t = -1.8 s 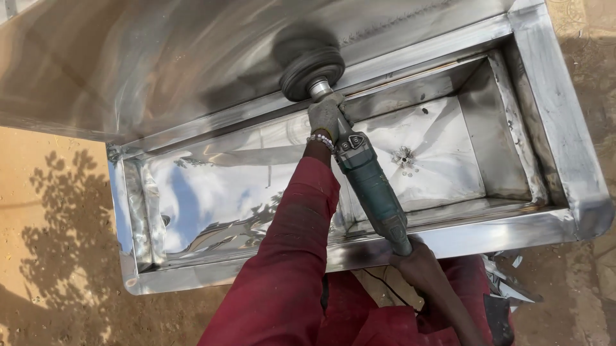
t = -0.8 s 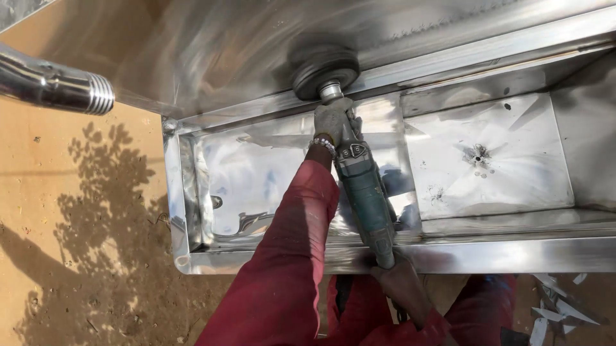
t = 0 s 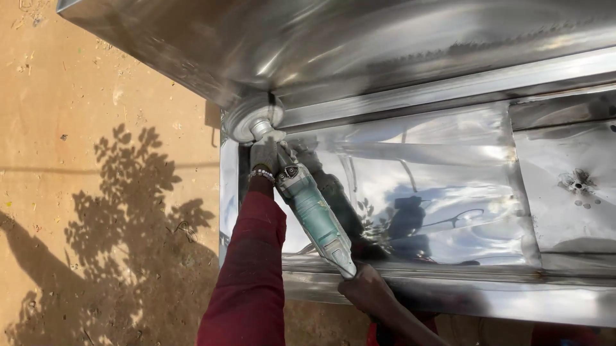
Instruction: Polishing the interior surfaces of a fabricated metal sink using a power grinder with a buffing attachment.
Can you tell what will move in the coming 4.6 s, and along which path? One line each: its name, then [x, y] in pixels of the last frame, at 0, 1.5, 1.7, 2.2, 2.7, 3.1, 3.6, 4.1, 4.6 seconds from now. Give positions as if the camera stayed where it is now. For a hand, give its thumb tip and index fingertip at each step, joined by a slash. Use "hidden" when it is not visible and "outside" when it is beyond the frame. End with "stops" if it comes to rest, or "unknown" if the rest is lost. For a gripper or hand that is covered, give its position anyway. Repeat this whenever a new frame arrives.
green angle grinder with black buffing wheel: [296, 186] [465, 183] outside outside [488, 186] [340, 185] [461, 174] outside [575, 175]
left hand: [284, 145]/[281, 148] [435, 120]/[434, 124] outside outside [497, 118]/[495, 125] [337, 131]/[335, 133] [464, 108]/[462, 114] outside [604, 95]/[598, 108]
right hand: [347, 285]/[357, 285] [533, 313]/[536, 313] outside outside [490, 316]/[492, 318] [376, 303]/[375, 297] [475, 305]/[476, 296] outside [549, 313]/[555, 317]

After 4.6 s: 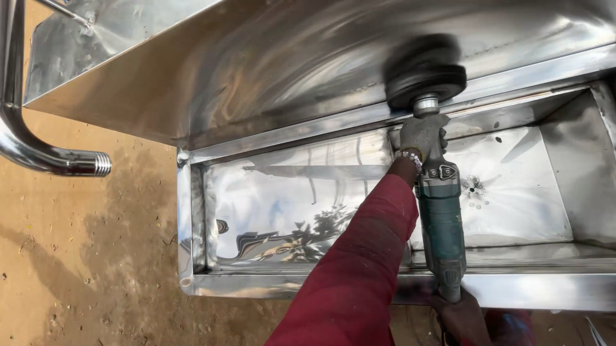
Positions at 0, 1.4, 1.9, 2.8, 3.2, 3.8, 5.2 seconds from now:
green angle grinder with black buffing wheel: [438, 184] [347, 193] [301, 194] outside outside outside outside
left hand: [446, 120]/[443, 130] [337, 138]/[334, 145] [293, 147]/[289, 155] outside/[605, 77] outside outside outside
right hand: [430, 298]/[437, 301] [371, 296]/[381, 290] [340, 290]/[345, 286] outside outside outside outside

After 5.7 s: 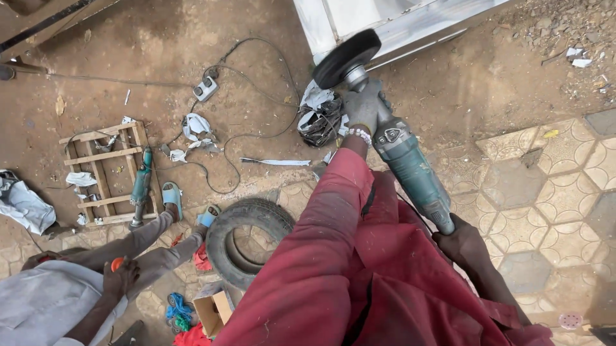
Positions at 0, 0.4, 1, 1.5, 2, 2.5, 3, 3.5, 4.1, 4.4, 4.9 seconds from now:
green angle grinder with black buffing wheel: [395, 142] [385, 144] [406, 149] [513, 104] [615, 69] [591, 70] [568, 75] [536, 89] [562, 83] [506, 104] [491, 114]
left hand: [392, 83]/[381, 95] [377, 83]/[356, 95] [395, 85]/[386, 93] [519, 32]/[517, 44] outside outside outside outside/[568, 3] outside [517, 18]/[517, 27] [491, 34]/[485, 38]
right hand: [433, 239]/[441, 226] [419, 237]/[429, 224] [444, 243]/[455, 227] [528, 212]/[528, 211] [597, 183]/[600, 183] [577, 175]/[582, 175] [530, 163]/[537, 167] [508, 177]/[514, 180] [538, 178]/[543, 179] [518, 192]/[523, 192] [509, 198]/[513, 191]

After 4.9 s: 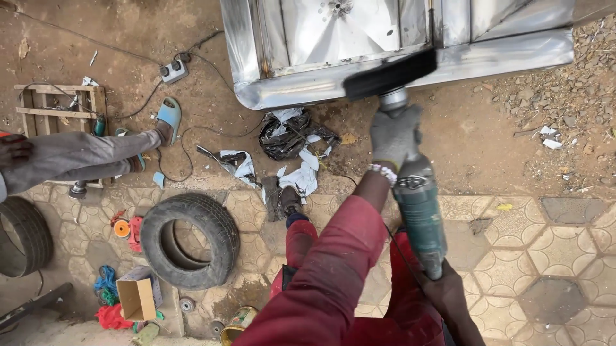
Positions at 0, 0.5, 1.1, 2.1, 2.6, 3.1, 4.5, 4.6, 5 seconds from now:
green angle grinder with black buffing wheel: [414, 185] [381, 185] [350, 177] [325, 174] [426, 173] [341, 190] [297, 185] [310, 181] [420, 181]
left hand: [421, 110]/[416, 112] [382, 111]/[379, 115] [345, 105]/[343, 110] [315, 106]/[310, 113] [424, 99]/[419, 106] [320, 122]/[314, 126] [274, 121]/[267, 124] [293, 117]/[289, 120] [424, 95]/[421, 107]
right hand: [416, 271]/[426, 262] [395, 282]/[400, 271] [375, 275]/[379, 267] [375, 289]/[376, 262] [432, 301]/[438, 301] [383, 283]/[389, 253] [352, 279]/[354, 272] [359, 283]/[362, 268] [418, 302]/[423, 303]

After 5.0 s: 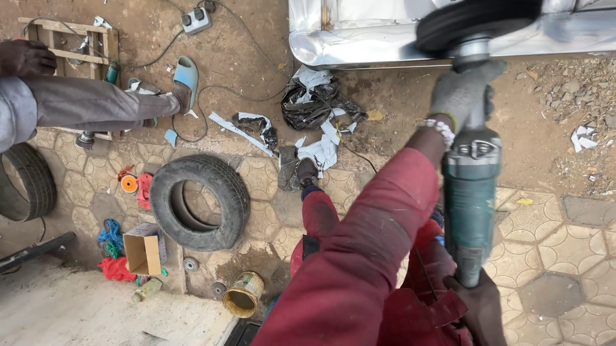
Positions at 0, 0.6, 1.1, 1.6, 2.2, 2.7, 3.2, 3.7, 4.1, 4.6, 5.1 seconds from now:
green angle grinder with black buffing wheel: [473, 161] [415, 130] [374, 122] [493, 142] [519, 134] [384, 143] [549, 166] [531, 165] [365, 162] [404, 160] [615, 160]
left hand: [501, 66]/[492, 80] [420, 48]/[417, 64] [368, 40]/[365, 50] [518, 54]/[507, 65] [547, 52]/[532, 64] [395, 65]/[388, 71] [603, 84]/[587, 91] [585, 83]/[572, 89] [368, 88]/[361, 90] [402, 75]/[385, 83] outside
right hand: [445, 282]/[450, 283] [421, 265]/[429, 267] [402, 247]/[408, 243] [459, 280]/[466, 285] [489, 276]/[496, 280] [415, 267]/[421, 239] [500, 275]/[508, 279] [484, 265]/[491, 269] [382, 256]/[394, 243] [421, 256]/[422, 252] [531, 271]/[537, 275]

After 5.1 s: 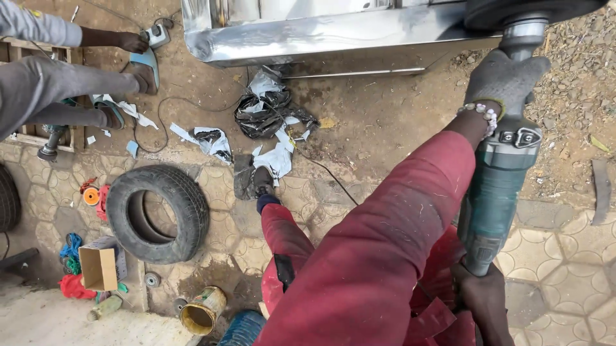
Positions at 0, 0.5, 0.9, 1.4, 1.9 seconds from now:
green angle grinder with black buffing wheel: [508, 148] [279, 143] [409, 158] [421, 160] [293, 140]
left hand: [542, 64]/[530, 80] [261, 68]/[257, 72] [416, 79]/[413, 84] [438, 76]/[431, 83] [274, 67]/[270, 73]
right hand: [453, 268]/[459, 272] [319, 246]/[326, 238] [403, 272]/[411, 267] [405, 271]/[417, 267] [334, 245]/[341, 238]

